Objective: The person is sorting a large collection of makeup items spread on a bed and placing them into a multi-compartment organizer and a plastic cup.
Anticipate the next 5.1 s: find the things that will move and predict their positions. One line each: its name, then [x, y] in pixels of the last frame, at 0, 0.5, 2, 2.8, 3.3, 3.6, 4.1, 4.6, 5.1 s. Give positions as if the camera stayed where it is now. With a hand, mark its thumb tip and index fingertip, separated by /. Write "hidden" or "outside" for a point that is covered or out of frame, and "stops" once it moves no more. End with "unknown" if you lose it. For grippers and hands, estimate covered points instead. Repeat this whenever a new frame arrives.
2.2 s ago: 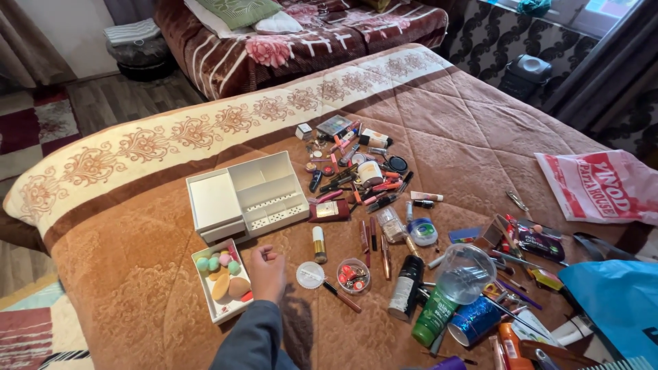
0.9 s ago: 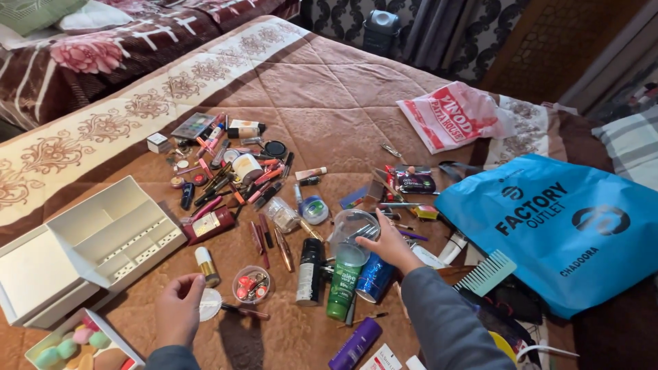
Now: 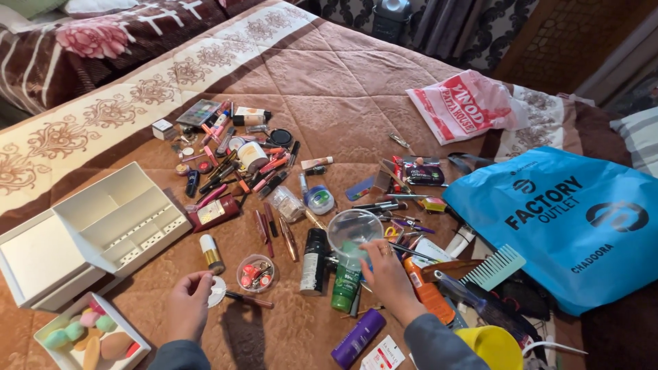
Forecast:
clear plastic cup: [356, 234] [349, 238] [286, 308] stops
green tube: [347, 282] [347, 282] [333, 282] [345, 308] [333, 314] [321, 324] stops
black makeup brush with tan bristles: hidden hidden hidden hidden hidden hidden [363, 236] [360, 240] [310, 266]
left hand: [207, 276]/[213, 276] [218, 292]/[219, 291] [261, 313]/[258, 298] [256, 311]/[255, 298] [256, 311]/[253, 298] [255, 313]/[252, 299] [252, 309]/[252, 299] [248, 308]/[254, 298] [241, 311]/[247, 300]
right hand: [361, 262]/[361, 252] [361, 268]/[359, 262] [327, 278]/[343, 244] [372, 276]/[376, 267] [381, 270]/[390, 272] [381, 236]/[382, 236] [348, 245]/[360, 234] [374, 257]/[375, 244] [324, 278]/[305, 272]

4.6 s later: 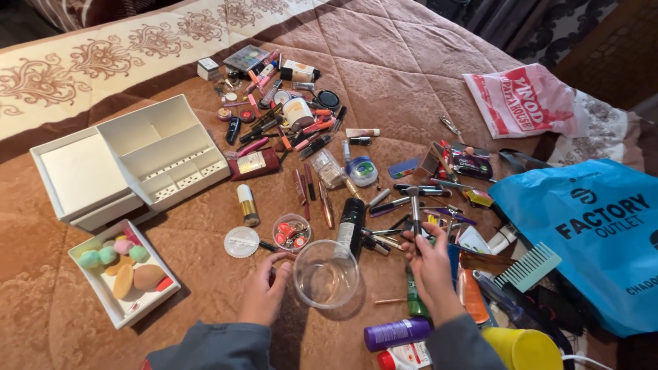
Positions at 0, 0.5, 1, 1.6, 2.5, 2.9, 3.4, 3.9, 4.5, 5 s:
black makeup brush with tan bristles: [415, 218] [369, 238] [302, 260] [307, 269] [344, 248] [311, 269] [328, 259] stops
black makeup brush with dark bristles: [390, 206] [390, 206] [390, 206] [390, 206] [390, 206] [390, 206] [390, 206] [392, 208] [372, 230] [336, 256]
left hand: [287, 266]/[291, 257] [280, 267]/[285, 258] [317, 248]/[321, 257] [310, 249]/[319, 250] [276, 254]/[287, 247] [299, 278]/[294, 259] [291, 280]/[292, 262] [292, 280]/[289, 262] [295, 259]/[302, 252] [337, 266]/[345, 267]
right hand: [421, 239]/[424, 226] [377, 250]/[356, 240] [324, 271]/[327, 289] [350, 270]/[340, 267] [349, 269]/[345, 252] [313, 280]/[317, 272] [354, 227]/[354, 239] [388, 223]/[376, 212] [388, 246]/[384, 228] [335, 281]/[335, 300]

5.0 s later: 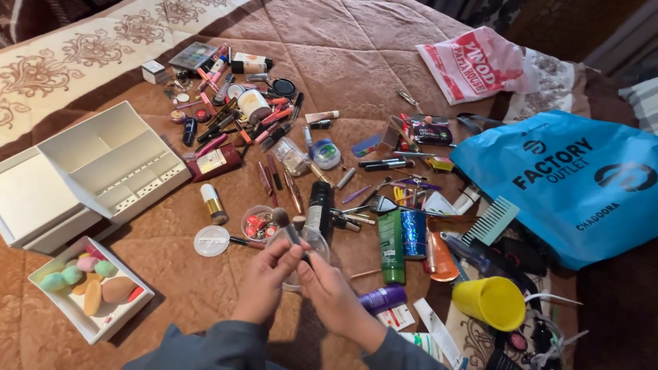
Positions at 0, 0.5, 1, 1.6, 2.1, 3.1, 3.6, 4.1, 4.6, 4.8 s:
black makeup brush with dark bristles: [294, 238] [295, 262] [267, 253] [267, 228] [301, 233] [275, 262] [274, 254] stops
black makeup brush with angled bristles: [389, 166] [389, 166] [389, 166] [389, 166] [389, 166] [389, 166] [389, 166] [386, 176] [348, 179] [294, 217]
left hand: [300, 248]/[309, 248] [280, 234]/[297, 253] [274, 234]/[283, 242] [287, 239]/[301, 246] [315, 258]/[304, 262] [261, 266]/[258, 252] [244, 251]/[245, 238] [237, 249]/[237, 235] [236, 247]/[241, 236] [247, 249]/[253, 241]
right hand: [298, 263]/[303, 281] [310, 259]/[305, 297] [295, 274]/[295, 299] [312, 247]/[300, 254] [309, 224]/[304, 233] [287, 248]/[296, 252] [377, 180]/[372, 172] [383, 183]/[374, 179] [369, 199]/[359, 194] [313, 250]/[312, 231]

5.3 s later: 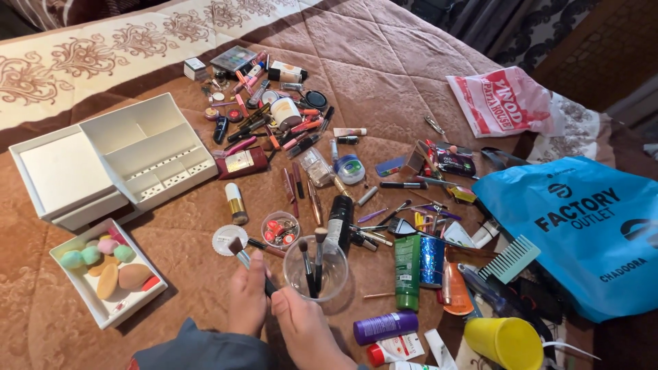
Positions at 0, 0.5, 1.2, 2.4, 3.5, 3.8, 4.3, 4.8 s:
black makeup brush with angled bristles: [252, 266] [282, 257] [292, 268] [333, 258] stops
black makeup brush with silver ferrule: [403, 185] [403, 185] [403, 185] [403, 185] [405, 185] [410, 191] [411, 190] [333, 240]
left hand: [256, 255]/[267, 277] [304, 273]/[306, 270] [289, 269]/[308, 276] [290, 274]/[283, 268] [279, 255]/[273, 248] [284, 253]/[279, 248] [285, 254]/[282, 250] [291, 263]/[294, 261]
right hand: [278, 295]/[277, 313] [317, 278]/[305, 297] [302, 267]/[298, 262] [336, 245]/[341, 247] [392, 193]/[395, 177] [400, 201]/[395, 194] [404, 187]/[404, 181] [325, 268]/[311, 244]

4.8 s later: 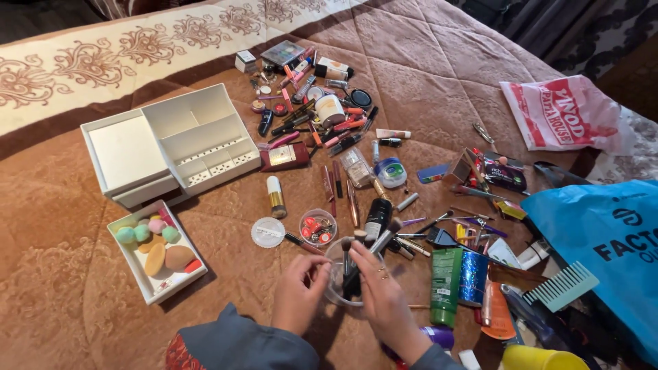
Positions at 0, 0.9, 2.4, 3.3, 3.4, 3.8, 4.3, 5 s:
shiny blue cup: [473, 277] [473, 277] [473, 277] [475, 304] [475, 307] [485, 318] [482, 323] [482, 323]
black makeup brush with silver ferrule: [374, 250] [347, 252] [351, 270] stops
left hand: [326, 268]/[330, 265] [332, 279]/[319, 283] [317, 274]/[312, 258] [317, 270]/[312, 256] [316, 268]/[310, 256] [314, 270]/[312, 256] [311, 271]/[306, 258] [309, 267]/[305, 258]
right hand: [363, 277]/[351, 251] [347, 247]/[344, 238] [453, 236]/[451, 231] [476, 270]/[482, 265] [479, 277]/[483, 275] [491, 307]/[497, 294] [502, 238]/[499, 233] [499, 229]/[495, 229]

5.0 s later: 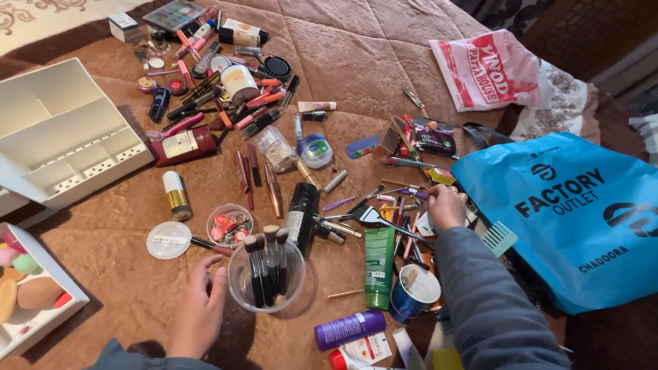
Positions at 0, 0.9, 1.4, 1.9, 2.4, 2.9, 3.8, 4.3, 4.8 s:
wooden-handled brush with orange bristles: hidden hidden [424, 143] [370, 169] [276, 270] [266, 251] [261, 255] stops
left hand: [222, 270]/[221, 258] [212, 265]/[216, 257] [215, 261]/[218, 254] [208, 268]/[213, 258] [252, 298]/[253, 277] [241, 293]/[247, 282] [245, 297]/[242, 271] [245, 299]/[244, 282] [241, 294]/[232, 261]
right hand: [432, 194]/[429, 194] [418, 170]/[418, 171] [428, 170]/[423, 156] [390, 188]/[385, 186] [305, 252]/[305, 242] [306, 249]/[300, 231] [255, 265]/[264, 264] [373, 215]/[372, 215] [391, 227]/[401, 226]

